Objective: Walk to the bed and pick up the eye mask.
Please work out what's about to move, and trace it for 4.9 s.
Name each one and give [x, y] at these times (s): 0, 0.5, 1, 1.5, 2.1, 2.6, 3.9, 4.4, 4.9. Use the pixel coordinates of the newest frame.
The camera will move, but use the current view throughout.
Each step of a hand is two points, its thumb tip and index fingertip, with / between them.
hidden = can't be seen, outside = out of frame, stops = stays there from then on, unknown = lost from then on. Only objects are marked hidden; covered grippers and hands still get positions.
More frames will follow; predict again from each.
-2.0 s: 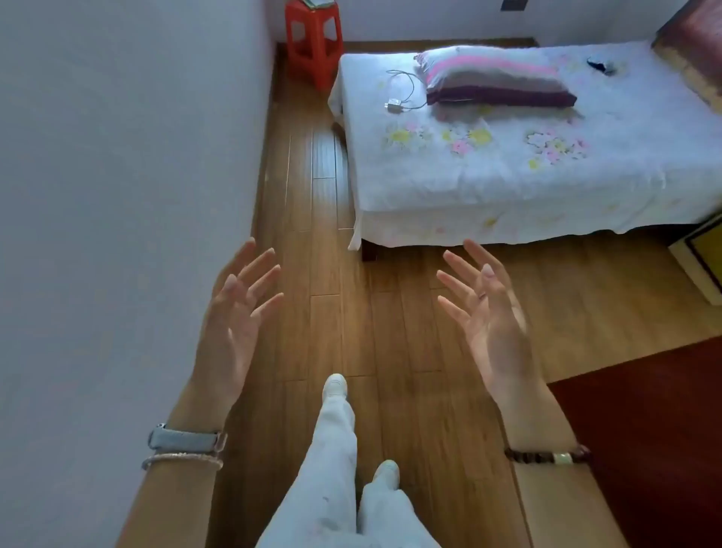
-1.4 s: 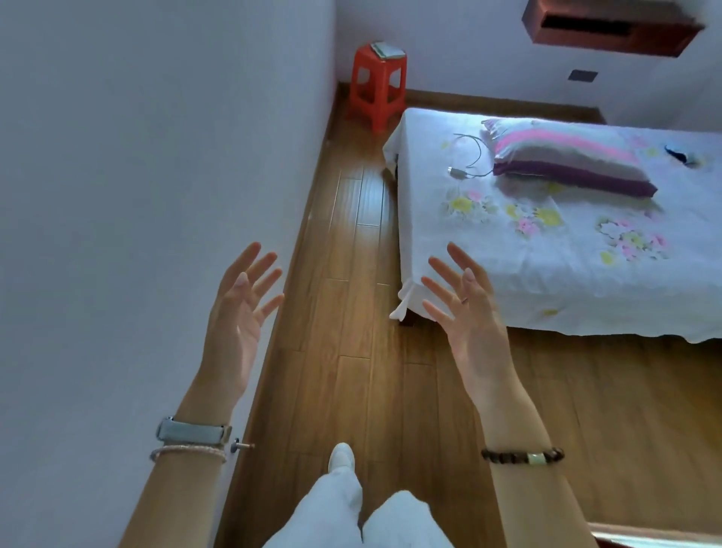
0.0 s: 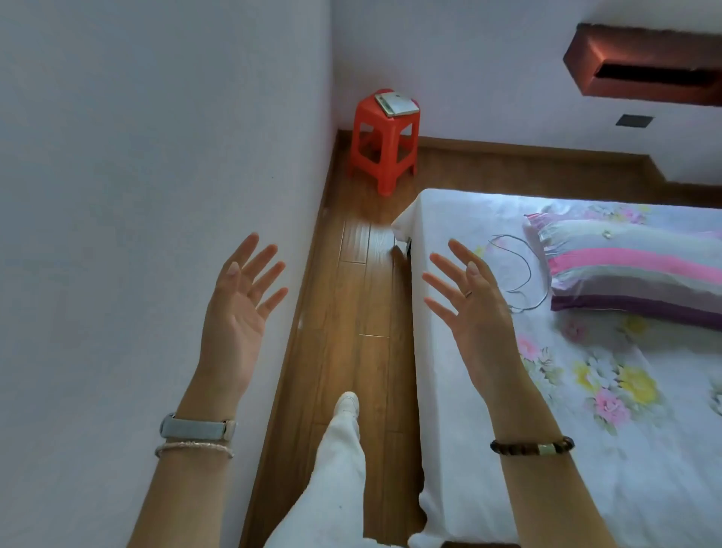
left hand: [236, 266]/[259, 234] [288, 78]/[303, 72] [343, 16]/[350, 17] outside outside outside outside outside outside
right hand: [463, 258]/[448, 241] [451, 98]/[441, 94] [465, 33]/[458, 30] [469, 7]/[464, 8] outside outside outside outside outside

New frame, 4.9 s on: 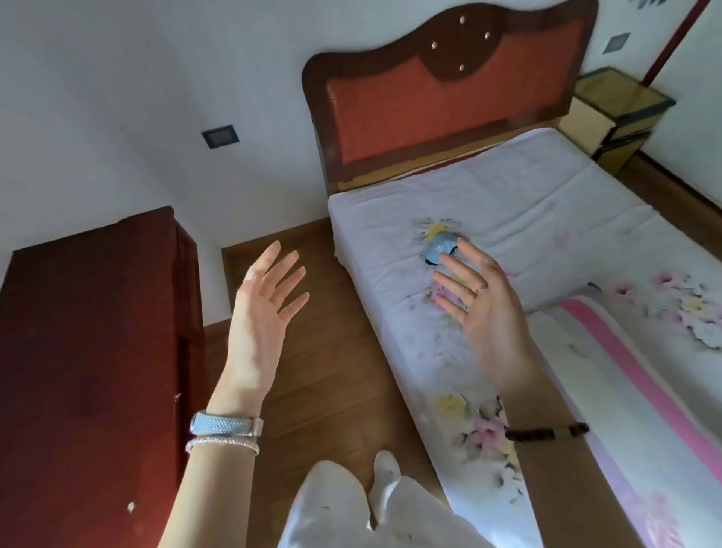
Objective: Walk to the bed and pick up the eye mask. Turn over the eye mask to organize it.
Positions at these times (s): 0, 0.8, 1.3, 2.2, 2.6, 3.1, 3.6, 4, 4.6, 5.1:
light blue eye mask with black lining: [441, 249] [441, 249] [441, 249] [441, 248] [443, 245] [476, 179] [505, 88] [485, 111] [495, 103] [492, 103]
left hand: [258, 268]/[279, 242] [292, 104]/[315, 109] [399, 123]/[409, 128] [436, 237]/[440, 232] [438, 231]/[446, 224] [463, 167]/[471, 163] [476, 115]/[481, 120] [485, 99]/[503, 111] [497, 85]/[509, 83] [496, 89]/[512, 73]
right hand: [479, 258]/[456, 241] [430, 139]/[419, 130] [481, 160]/[475, 155] [459, 245]/[462, 246] [455, 241]/[460, 247] [491, 167]/[492, 171] [511, 87]/[511, 75] [475, 104]/[486, 96] [478, 123]/[485, 114] [492, 96]/[511, 93]

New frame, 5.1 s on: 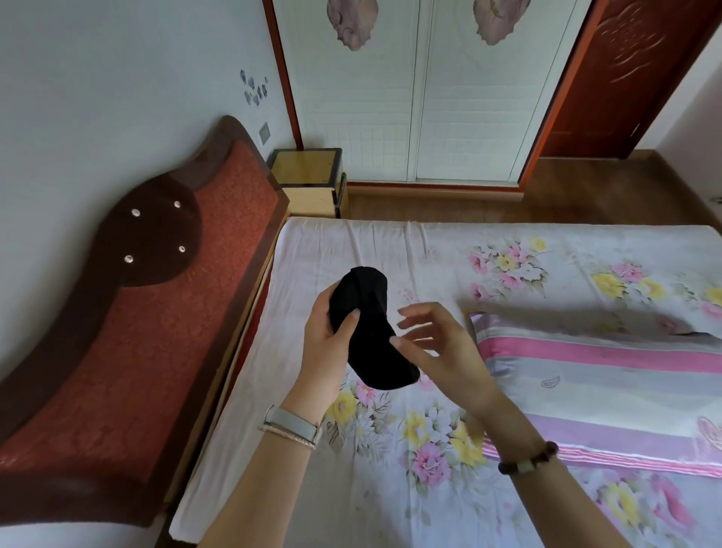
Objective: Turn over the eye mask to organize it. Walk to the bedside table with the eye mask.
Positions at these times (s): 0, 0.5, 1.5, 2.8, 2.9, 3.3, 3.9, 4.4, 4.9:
light blue eye mask with black lining: [369, 329] [374, 331] [375, 335] [384, 352] [384, 355] [401, 360] [593, 433] outside outside
left hand: [356, 312]/[351, 281] [356, 316]/[350, 286] [357, 309]/[357, 304] [363, 341]/[368, 336] [365, 341]/[368, 335] [382, 341]/[397, 341] [569, 412]/[579, 398] outside outside
right hand: [391, 342]/[400, 317] [396, 320]/[382, 327] [409, 359]/[401, 357] [408, 339]/[400, 335] [407, 340]/[393, 343] [427, 347]/[402, 350] [666, 468]/[644, 451] outside outside

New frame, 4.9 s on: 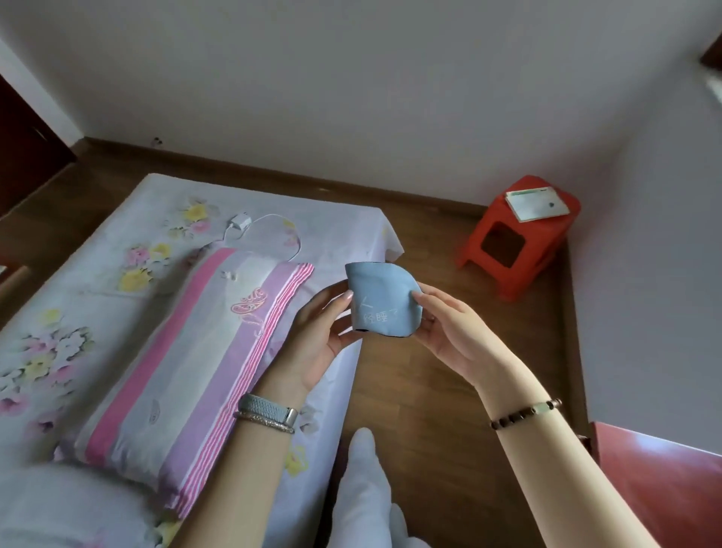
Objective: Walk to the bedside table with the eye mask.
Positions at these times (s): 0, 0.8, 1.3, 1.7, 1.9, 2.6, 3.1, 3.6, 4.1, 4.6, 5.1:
light blue eye mask with black lining: [382, 299] [431, 169] [474, 108] [464, 78] [450, 63] [396, 22] [347, 19] [264, 16] [187, 9] [108, 1] [24, 10]
left hand: [350, 295]/[360, 283] [409, 160]/[418, 157] [456, 100]/[461, 97] [448, 71]/[451, 69] [435, 58]/[437, 57] [387, 12]/[386, 17] [339, 19]/[335, 21] [258, 12]/[253, 16] [179, 8]/[174, 8] outside/[96, 2] [12, 9]/[12, 13]
right hand: [412, 293]/[399, 288] [455, 166]/[447, 164] [495, 104]/[487, 105] [482, 76]/[474, 77] [466, 62]/[459, 62] [407, 21]/[399, 23] [354, 11]/[347, 13] [269, 10]/[262, 13] [192, 3]/[185, 9] outside [27, 1]/[21, 6]

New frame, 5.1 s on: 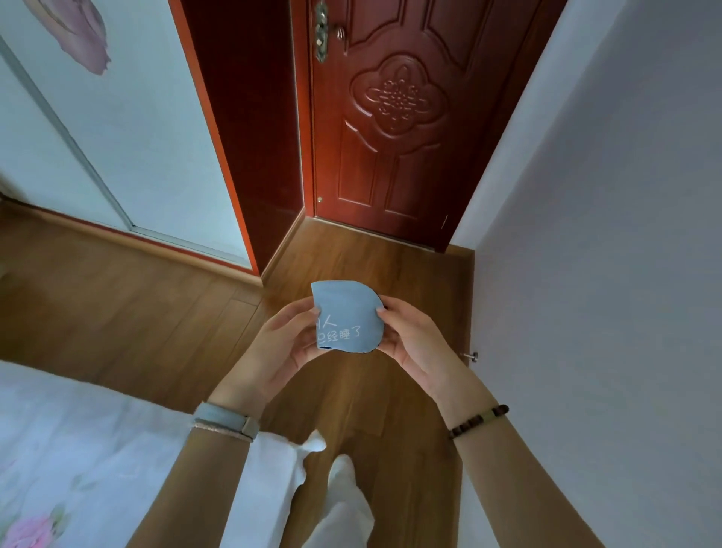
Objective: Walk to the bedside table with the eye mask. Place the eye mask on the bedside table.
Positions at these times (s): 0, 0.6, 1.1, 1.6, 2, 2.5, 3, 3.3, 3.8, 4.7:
light blue eye mask with black lining: [347, 316] [278, 182] [176, 139] [13, 131] outside outside outside outside outside outside
left hand: [317, 309]/[328, 300] [253, 175]/[262, 180] [151, 143]/[160, 143] outside outside outside outside outside outside outside
right hand: [376, 312]/[370, 300] [298, 170]/[291, 169] [189, 125]/[179, 125] [23, 114]/[13, 120] outside outside outside outside outside outside

